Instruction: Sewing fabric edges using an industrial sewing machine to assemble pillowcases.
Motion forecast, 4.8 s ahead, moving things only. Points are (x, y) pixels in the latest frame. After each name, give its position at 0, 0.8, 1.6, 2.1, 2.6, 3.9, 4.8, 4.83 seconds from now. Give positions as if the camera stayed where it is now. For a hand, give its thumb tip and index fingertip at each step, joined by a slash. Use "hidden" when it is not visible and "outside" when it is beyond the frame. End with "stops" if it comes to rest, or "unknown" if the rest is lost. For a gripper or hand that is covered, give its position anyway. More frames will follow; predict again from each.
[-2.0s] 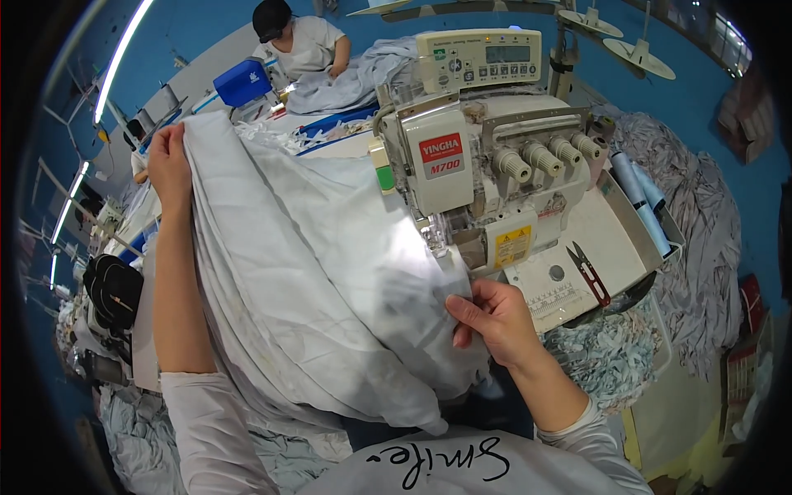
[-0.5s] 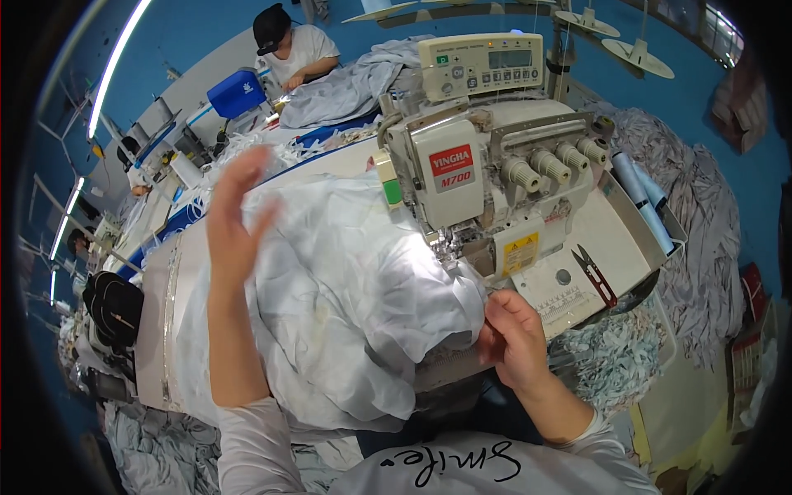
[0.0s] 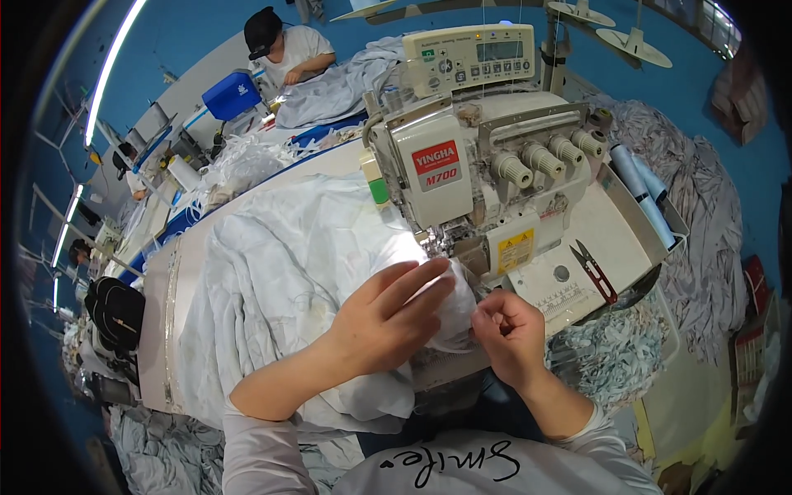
pale gray pillowcase fabric: (303, 285) (298, 278) (288, 308) (297, 348) (324, 346) (328, 342) (348, 323) (349, 323)
left hand: (426, 318)/(447, 294) (413, 333)/(433, 316) (383, 255)/(386, 238) (360, 282)/(370, 250) (392, 331)/(400, 310) (398, 316)/(417, 282) (337, 196)/(340, 181) (335, 195)/(337, 180)
right hand: (474, 315)/(476, 318) (456, 316)/(454, 295) (393, 394)/(391, 379) (438, 386)/(460, 343) (468, 430)/(474, 413) (469, 335)/(467, 335) (457, 314)/(465, 317) (457, 315)/(465, 318)

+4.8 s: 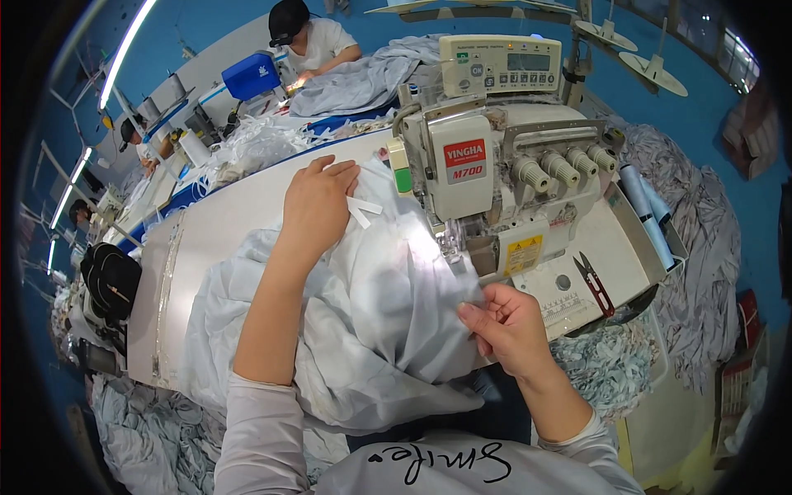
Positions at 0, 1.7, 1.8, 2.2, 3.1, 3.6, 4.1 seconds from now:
pale gray pillowcase fabric: (353, 309) (284, 348) (277, 355) (271, 371) (361, 344) (344, 319) (366, 328)
left hand: (351, 183)/(354, 169) (103, 368)/(105, 312) (75, 378)/(66, 314) (42, 275)/(59, 237) (184, 345)/(181, 336) (233, 348)/(214, 319) (251, 395)/(247, 388)
right hand: (461, 310)/(468, 314) (368, 406)/(370, 387) (377, 388)/(363, 376) (351, 420)/(346, 401) (543, 409)/(535, 399) (454, 372)/(462, 370) (458, 300)/(456, 311)

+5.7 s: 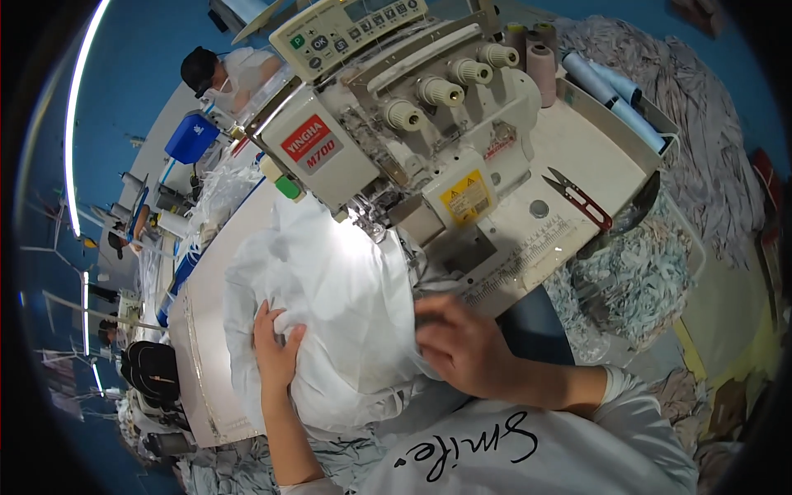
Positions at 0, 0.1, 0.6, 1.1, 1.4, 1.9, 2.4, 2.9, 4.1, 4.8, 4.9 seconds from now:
pale gray pillowcase fabric: (337, 309) (335, 313) (343, 314) (350, 312) (349, 316) (345, 330) (340, 319) (326, 326) (312, 318) (274, 294) (273, 299)
narrow trimmed fabric strip: (417, 270) (423, 276) (489, 248) (442, 256) (419, 244) (547, 226) (535, 255) stops
left hand: (305, 333)/(285, 311) (294, 327)/(282, 317) (272, 320)/(269, 320) (277, 320)/(273, 319) (274, 319)/(272, 319) (272, 321)/(269, 320) (280, 325)/(272, 320) (314, 411)/(310, 407) (201, 324)/(194, 305) (122, 208)/(126, 196) (130, 213)/(126, 203)
right hand: (424, 345)/(420, 328) (421, 319)/(430, 277) (569, 260)/(560, 272) (476, 277)/(478, 237) (429, 266)/(429, 237) (649, 187)/(641, 179) (456, 300)/(460, 290) (414, 281)/(424, 290) (415, 286)/(426, 290) stops

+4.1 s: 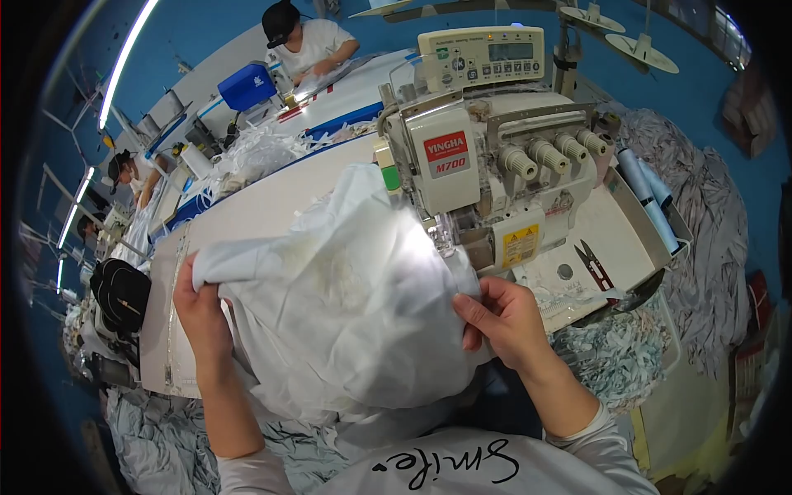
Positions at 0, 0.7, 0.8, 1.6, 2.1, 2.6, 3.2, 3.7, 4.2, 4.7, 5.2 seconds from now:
pale gray pillowcase fabric: (346, 303) (320, 269) (316, 273) (332, 293) (349, 300) (368, 300) (325, 325) (316, 339) (297, 350) (329, 332) (347, 319)
left hand: (214, 271)/(213, 249) (174, 119)/(181, 109) (179, 128)/(177, 117) (207, 189)/(207, 189) (299, 190)/(298, 169) (365, 160)/(378, 163) (283, 266)/(287, 265) (300, 304)/(294, 303) (288, 308)/(279, 317) (291, 294)/(293, 292) (345, 398)/(331, 390)
right hand: (456, 302)/(461, 308) (455, 304)/(463, 309) (453, 305)/(461, 310) (460, 301)/(463, 309) (456, 312)/(461, 318) (413, 388)/(424, 382) (473, 297)/(474, 311) (477, 291)/(484, 303) (351, 285)/(336, 258) (626, 273)/(622, 267) (502, 311)/(501, 294)

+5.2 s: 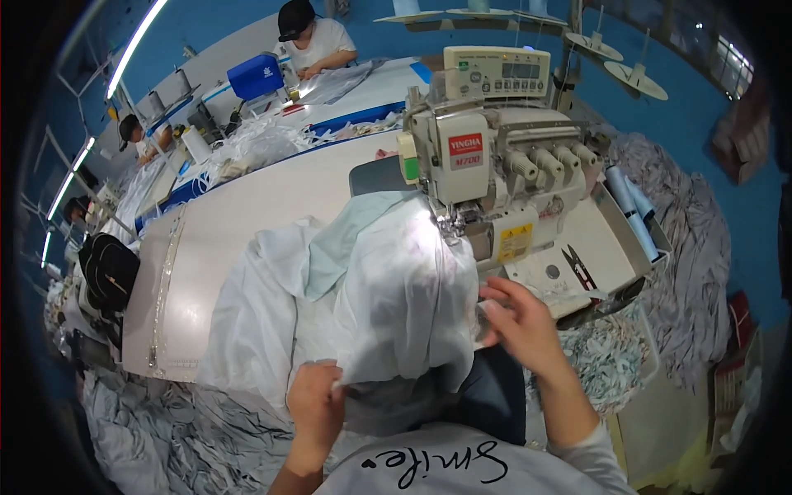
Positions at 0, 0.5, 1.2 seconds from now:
pale gray pillowcase fabric: (353, 303) (368, 304) (356, 272)
left hand: (344, 382)/(331, 372) (260, 308)/(262, 304) (237, 179)/(237, 177)
right hand: (505, 301)/(503, 287) (470, 284)/(467, 293) (465, 289)/(470, 297)

